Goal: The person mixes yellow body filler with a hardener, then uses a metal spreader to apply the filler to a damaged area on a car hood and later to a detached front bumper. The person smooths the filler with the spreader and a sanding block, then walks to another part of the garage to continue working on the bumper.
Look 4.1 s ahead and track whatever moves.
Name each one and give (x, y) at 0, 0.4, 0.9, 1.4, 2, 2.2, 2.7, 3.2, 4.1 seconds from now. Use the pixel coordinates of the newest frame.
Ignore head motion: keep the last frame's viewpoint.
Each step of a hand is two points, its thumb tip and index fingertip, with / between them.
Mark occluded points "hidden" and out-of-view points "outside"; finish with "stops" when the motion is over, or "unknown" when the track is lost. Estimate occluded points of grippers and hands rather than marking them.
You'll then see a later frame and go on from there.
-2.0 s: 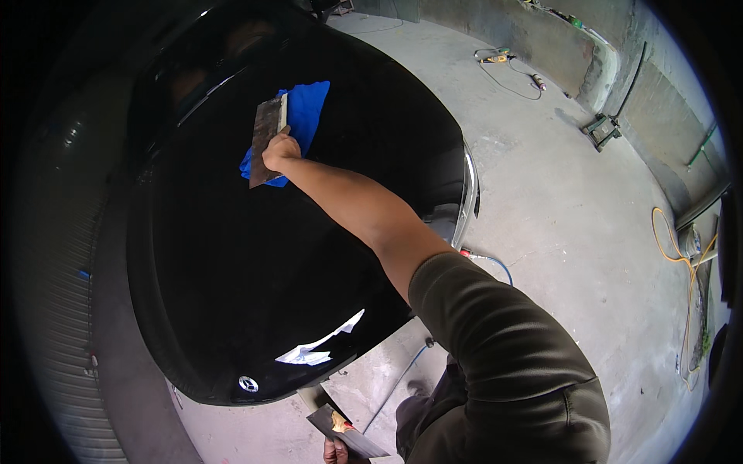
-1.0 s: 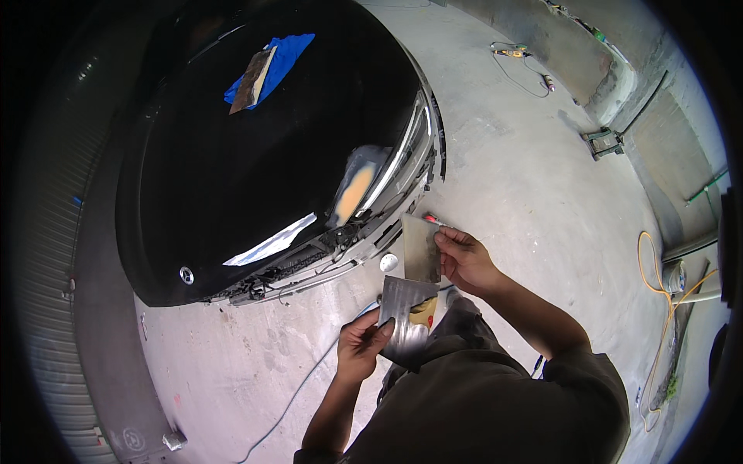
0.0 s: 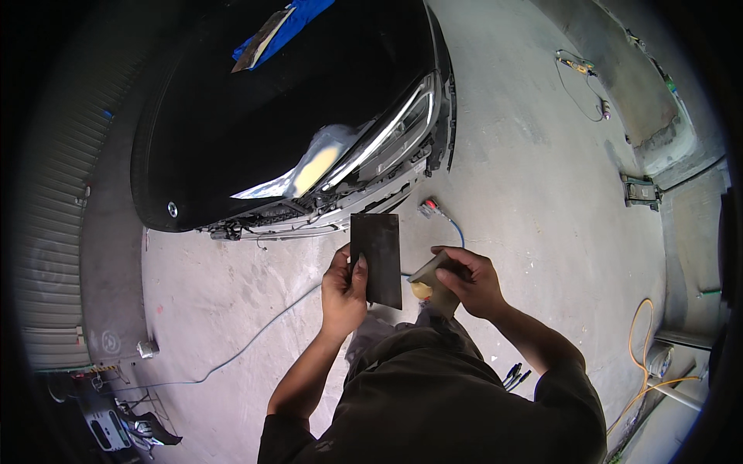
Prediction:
dark metal mixing plate: (376, 259) (410, 262) (383, 205) (321, 152) (328, 210) (321, 216) (321, 213) (319, 210) (330, 305)
small beige-stained spreader: (438, 282) (435, 270) (441, 203) (360, 107) (299, 200) (289, 205) (289, 200) (286, 194) (344, 241)
left hand: (366, 262)/(371, 248) (394, 265)/(404, 249) (366, 205)/(385, 195) (311, 156)/(314, 150) (316, 214)/(307, 216) (309, 220)/(297, 221) (310, 218)/(295, 218) (308, 216)/(295, 215) (315, 313)/(316, 292)
right hand: (438, 276)/(435, 252) (434, 296)/(426, 293) (442, 223)/(433, 212) (375, 99)/(372, 101) (319, 73)/(312, 62) (327, 76)/(322, 70) (321, 67)/(316, 59) (331, 119)/(326, 113) (338, 239)/(328, 222)

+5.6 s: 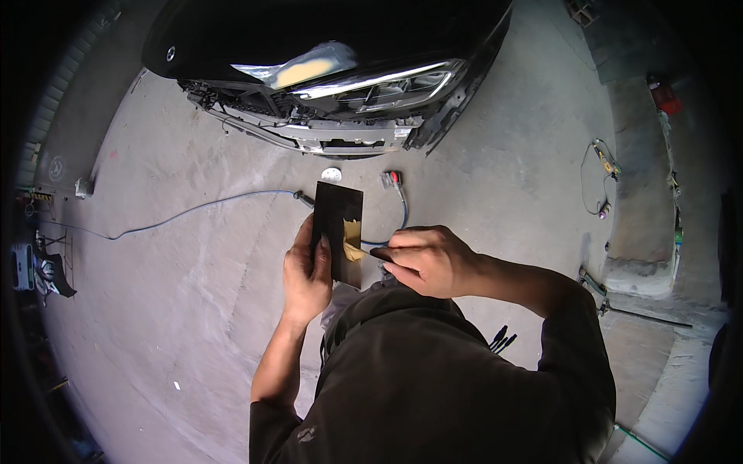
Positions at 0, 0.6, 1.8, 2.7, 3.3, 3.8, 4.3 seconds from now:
dark metal mixing plate: (338, 233) (289, 258) (284, 242) (312, 214) (308, 211) (302, 214) (304, 223)
small beige-stained spreader: (383, 246) (331, 252) (309, 250) (341, 211) (343, 230) (337, 221) (336, 215)
left hand: (326, 239)/(323, 213) (270, 265)/(269, 235) (263, 252)/(262, 224) (292, 221)/(295, 193) (291, 214)/(291, 186) (283, 218)/(281, 190) (283, 228)/(279, 197)
right hand: (394, 257)/(399, 252) (338, 268)/(326, 259) (339, 259)/(321, 246) (365, 246)/(346, 234) (368, 238)/(348, 226) (363, 232)/(340, 219) (360, 239)/(338, 227)

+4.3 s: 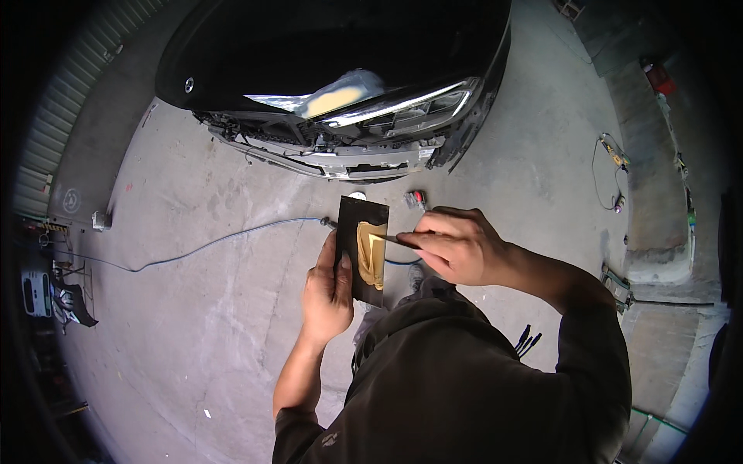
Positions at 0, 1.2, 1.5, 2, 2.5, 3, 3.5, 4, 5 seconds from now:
dark metal mixing plate: (361, 249) (367, 260) (363, 262) (368, 249) (354, 267) (361, 253) (354, 247) stops
small beige-stained spreader: (395, 240) (411, 242) (458, 218) (413, 279) (417, 253) (400, 274) (392, 280) stops
left hand: (342, 255)/(334, 226) (345, 268)/(350, 236) (346, 274)/(346, 240) (349, 253)/(351, 229) (338, 274)/(340, 247) (345, 262)/(338, 236) (338, 256)/(333, 231) (341, 250)/(338, 223) (343, 252)/(340, 224)
right hand: (417, 261)/(398, 251) (437, 267)/(414, 258) (461, 222)/(450, 199) (420, 268)/(407, 237) (430, 269)/(410, 265) (418, 275)/(401, 267) (416, 275)/(396, 267) (419, 267)/(399, 255) (418, 274)/(398, 263)

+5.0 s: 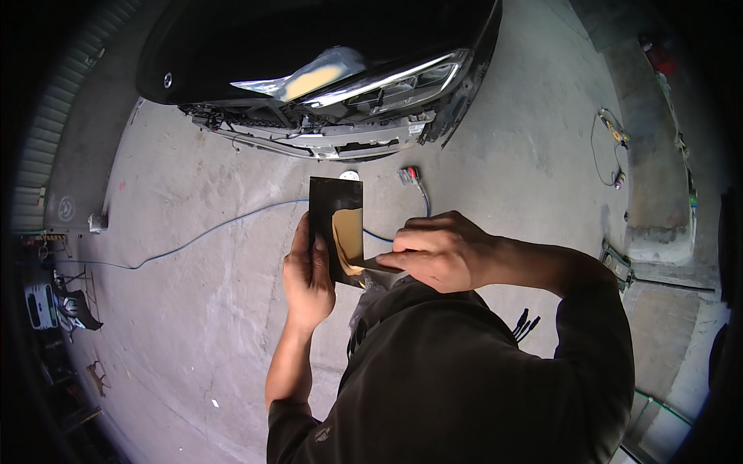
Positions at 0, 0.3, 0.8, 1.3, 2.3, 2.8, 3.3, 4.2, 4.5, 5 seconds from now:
dark metal mixing plate: (337, 231) (349, 231) (350, 234) (349, 253) (380, 210) (435, 198) (468, 173) outside outside outside
small beige-stained spreader: (377, 269) (376, 230) (376, 225) (391, 231) (425, 240) (486, 183) (485, 186) (473, 133) (464, 115) (450, 104)
left hand: (322, 240)/(319, 210) (327, 240)/(322, 210) (326, 243)/(319, 213) (319, 263)/(326, 228) (360, 216)/(362, 197) (417, 206)/(426, 179) (463, 170)/(458, 155) outside outside outside
right hand: (403, 260)/(380, 250) (403, 251)/(381, 243) (398, 248)/(380, 236) (411, 252)/(394, 249) (439, 251)/(433, 241) (488, 181)/(479, 162) (494, 175)/(489, 151) (479, 118)/(471, 120) (468, 99)/(464, 104) (457, 90)/(453, 93)

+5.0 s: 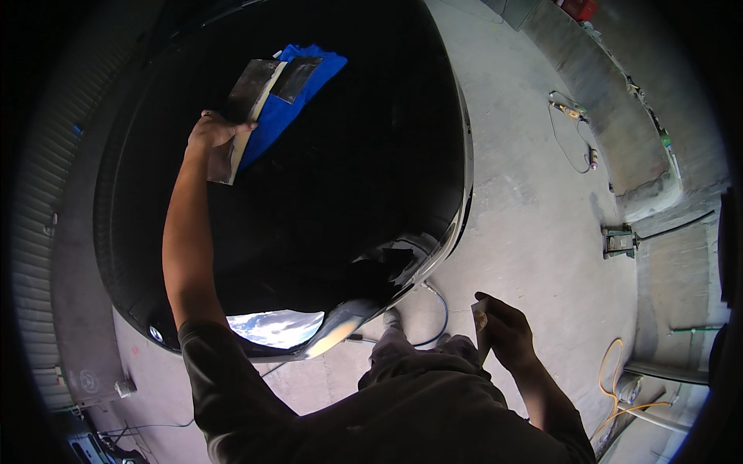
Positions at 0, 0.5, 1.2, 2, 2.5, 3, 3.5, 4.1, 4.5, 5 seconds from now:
long wide metal spreader: (241, 118) (161, 189) (313, 408) (353, 419) (359, 415) (364, 412) (372, 407) (377, 405) (378, 398) (382, 373)
small beige-stained spreader: (481, 329) (511, 360) (428, 376) (345, 339) (331, 327) (347, 330) (355, 335) (352, 316) (371, 322) (400, 389)
left hand: (254, 129)/(225, 123) (154, 187)/(136, 197) (324, 431)/(317, 428) (347, 441)/(341, 445) (350, 437)/(344, 441) (355, 432)/(348, 438) (362, 428)/(356, 433) (365, 425)/(359, 430) (365, 419)/(359, 424) (361, 398)/(364, 382)
right hand: (485, 316)/(475, 300) (516, 356)/(505, 331) (435, 381)/(425, 367) (341, 352)/(328, 353) (335, 351)/(322, 350) (345, 348)/(331, 348) (349, 346)/(335, 348) (358, 334)/(342, 336) (373, 333)/(354, 336) (411, 375)/(386, 365)

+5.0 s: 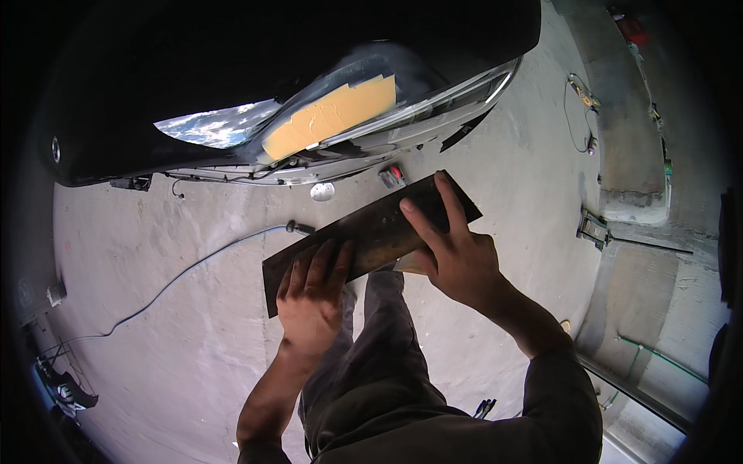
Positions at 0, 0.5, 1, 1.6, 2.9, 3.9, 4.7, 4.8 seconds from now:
long wide metal spreader: (371, 238) (339, 148) (353, 165) (347, 153) (349, 170) (338, 173) (335, 138) (337, 140)
small beige-stained spreader: (409, 263) (399, 186) (410, 201) (398, 192) (400, 202) (389, 204) (390, 180) (392, 181)
left hand: (331, 276)/(345, 244) (269, 219)/(291, 160) (291, 224)/(311, 177) (285, 214)/(300, 171) (301, 218)/(312, 190) (291, 226)/(308, 194) (282, 208)/(290, 169) (286, 205)/(292, 171)
right hand: (424, 246)/(400, 208) (430, 148)/(382, 112) (420, 157)/(386, 132) (419, 153)/(379, 125) (414, 169)/(382, 146) (405, 168)/(373, 150) (409, 136)/(369, 113) (410, 139)/(372, 115)

